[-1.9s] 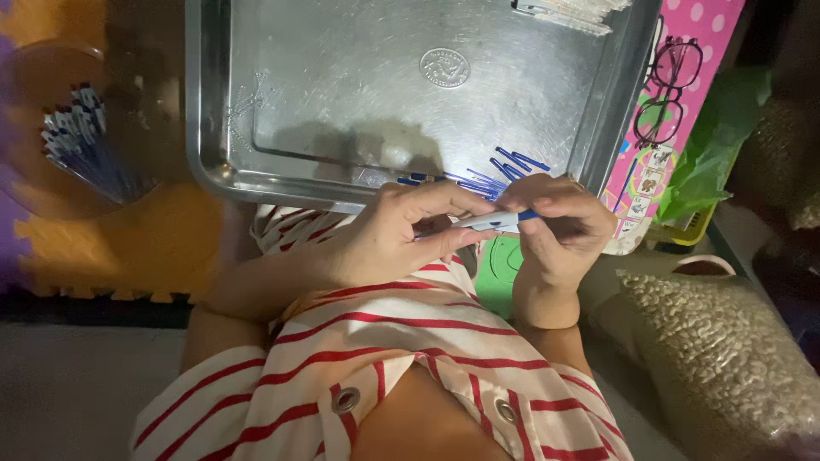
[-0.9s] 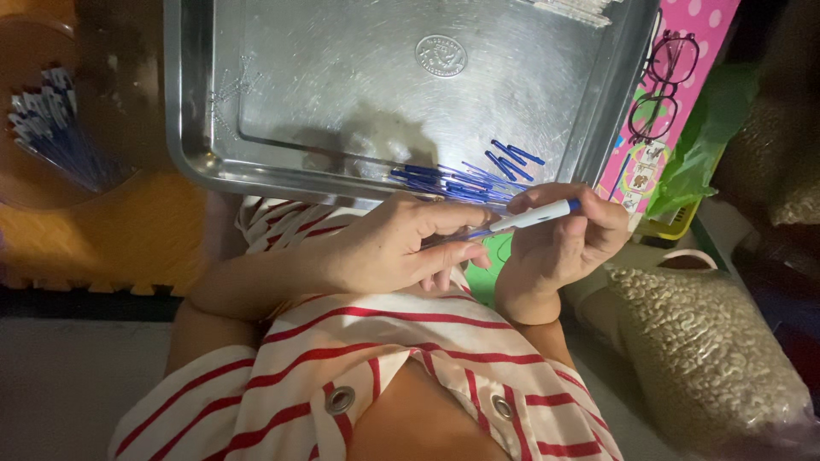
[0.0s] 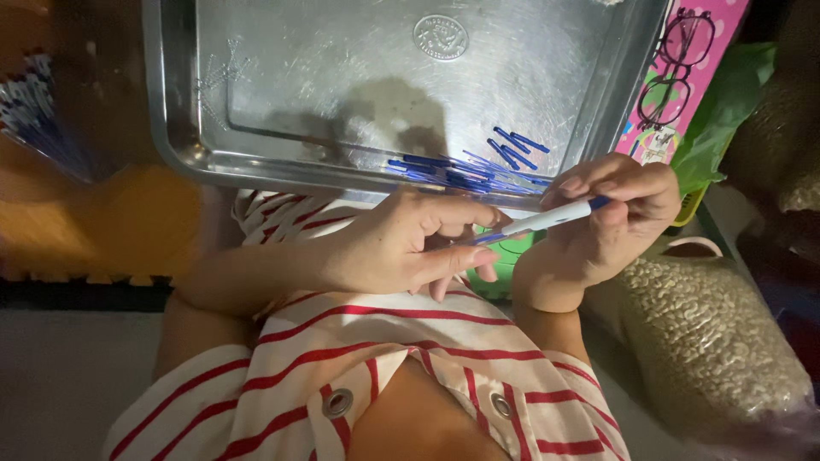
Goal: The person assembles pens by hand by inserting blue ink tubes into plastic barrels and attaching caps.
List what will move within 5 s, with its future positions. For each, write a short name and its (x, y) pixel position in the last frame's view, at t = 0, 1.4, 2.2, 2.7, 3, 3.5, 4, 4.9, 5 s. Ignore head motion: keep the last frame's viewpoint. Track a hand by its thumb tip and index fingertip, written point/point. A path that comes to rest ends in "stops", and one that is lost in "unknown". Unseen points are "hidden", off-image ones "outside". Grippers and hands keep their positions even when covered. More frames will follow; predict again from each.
white and clear pen with blue top: (510, 230) (519, 170) (533, 167) (547, 156) (501, 180) outside hidden hidden hidden
left hand: (486, 257)/(510, 247) (382, 161)/(388, 147) (385, 164)/(385, 149) (384, 163)/(384, 149) (396, 184)/(405, 161) outside (74, 111)/(45, 118) (230, 68)/(229, 66) (241, 63)/(239, 65)
right hand: (613, 205)/(608, 191) (522, 171)/(523, 149) (626, 136)/(557, 186) (554, 139)/(539, 130) (484, 170)/(473, 161) (577, 163)/(593, 137) (573, 163)/(573, 149) (495, 163)/(491, 150) (499, 163)/(493, 143)

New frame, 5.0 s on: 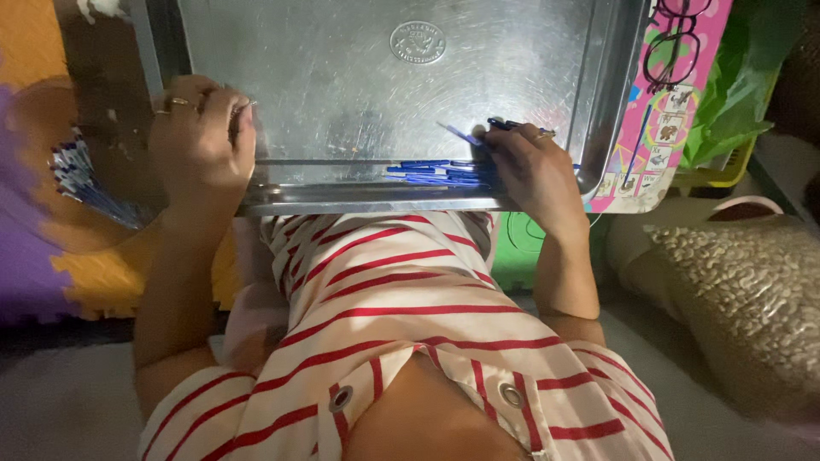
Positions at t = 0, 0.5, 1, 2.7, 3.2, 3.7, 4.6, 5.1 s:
thin blue ink tube: hidden (579, 189) (536, 188) (496, 218) (682, 182) (659, 174) (537, 194) (531, 176)
clear pen barrel with white end: hidden hidden hidden hidden hidden hidden (366, 305) (407, 317)
left hand: (239, 107)/(237, 109) (369, 169)/(369, 160) (425, 219)/(431, 194) (446, 243)/(460, 214) unknown
right hand: (499, 155)/(490, 137) (595, 181)/(612, 173) (551, 187)/(560, 171) (508, 214)/(506, 207) (690, 206)/(684, 192) (672, 197)/(671, 182) (607, 172)/(585, 165) (582, 154)/(566, 147)

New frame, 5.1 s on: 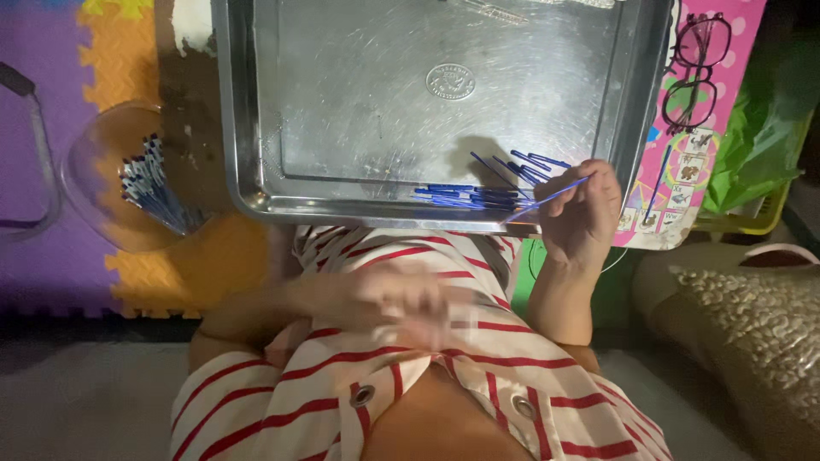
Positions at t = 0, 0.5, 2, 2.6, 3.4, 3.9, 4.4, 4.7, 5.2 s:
thin blue ink tube: (548, 199) (525, 198) hidden hidden hidden hidden hidden hidden hidden
clear pen barrel with white end: (423, 311) (412, 235) (381, 209) (395, 205) (421, 199) (444, 211) (463, 230) (467, 229) (475, 231)
blue pen plunger cap: hidden hidden hidden hidden (474, 213) (476, 239) (559, 185) (554, 185) (545, 198)
left hand: (427, 325)/(456, 313) (430, 236)/(454, 205) (399, 214)/(396, 188) (412, 211)/(416, 183) (464, 200)/(474, 183) (480, 233)/(474, 186) (480, 240)/(506, 208) (482, 241)/(511, 209) (487, 248)/(522, 215)
right hand: (598, 179)/(583, 172) (600, 176)/(584, 170) (532, 149)/(527, 146) (523, 166)/(523, 160) (497, 235)/(504, 218) (494, 227)/(486, 215) (608, 172)/(600, 164) (597, 167)/(592, 161) (560, 189)/(562, 182)

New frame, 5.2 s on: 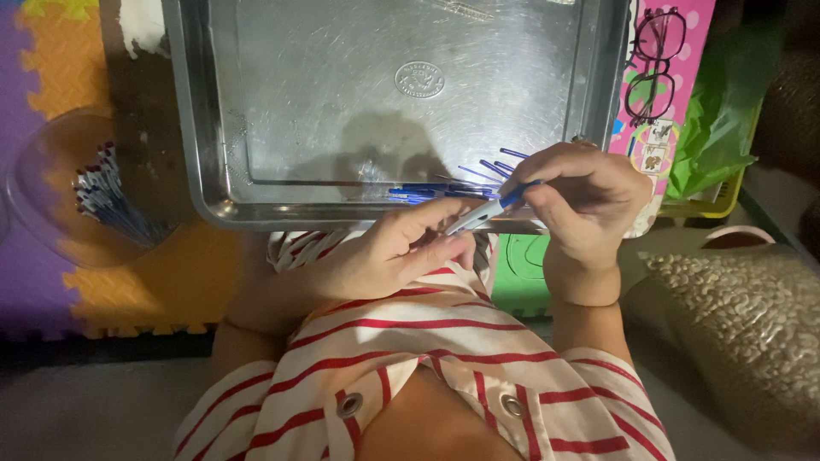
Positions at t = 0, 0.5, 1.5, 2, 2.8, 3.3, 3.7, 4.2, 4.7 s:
clear pen barrel with white end: (448, 230) (452, 234) (451, 226) (447, 209) (507, 150) (484, 156) (479, 167) (480, 174) (474, 185)
blue pen plunger cap: (515, 195) (516, 192) (507, 178) (503, 171) (578, 98) (549, 117) (537, 107) (549, 146) (524, 119)
left hand: (461, 246)/(494, 211) (462, 250)/(500, 221) (463, 238)/(502, 202) (450, 216)/(469, 180) (388, 185)/(386, 159) (375, 197)/(377, 188) stops
right hand: (529, 185)/(531, 178) (520, 190)/(527, 178) (531, 218)/(516, 181) (443, 213)/(519, 150) (528, 139)/(533, 107) (572, 114)/(508, 173) (474, 147)/(466, 110) (573, 127)/(502, 199) (467, 168)/(454, 139)

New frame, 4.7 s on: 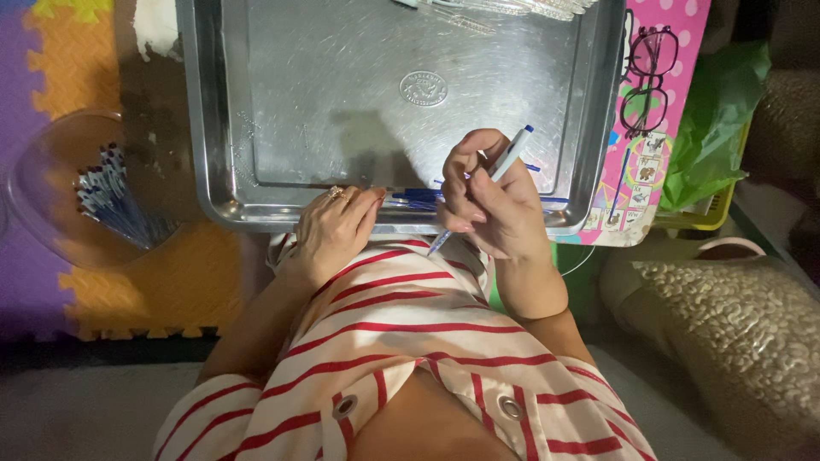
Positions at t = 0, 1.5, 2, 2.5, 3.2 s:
clear pen barrel with white end: (479, 192) (3, 101) hidden hidden hidden
left hand: (377, 202)/(380, 195) (87, 143)/(86, 147) (124, 188)/(123, 212) (284, 131)/(256, 121) (376, 175)/(376, 159)
right hand: (473, 176)/(460, 148) (541, 170)/(549, 110) (498, 171)/(491, 157) (496, 184)/(497, 168) (462, 187)/(462, 178)

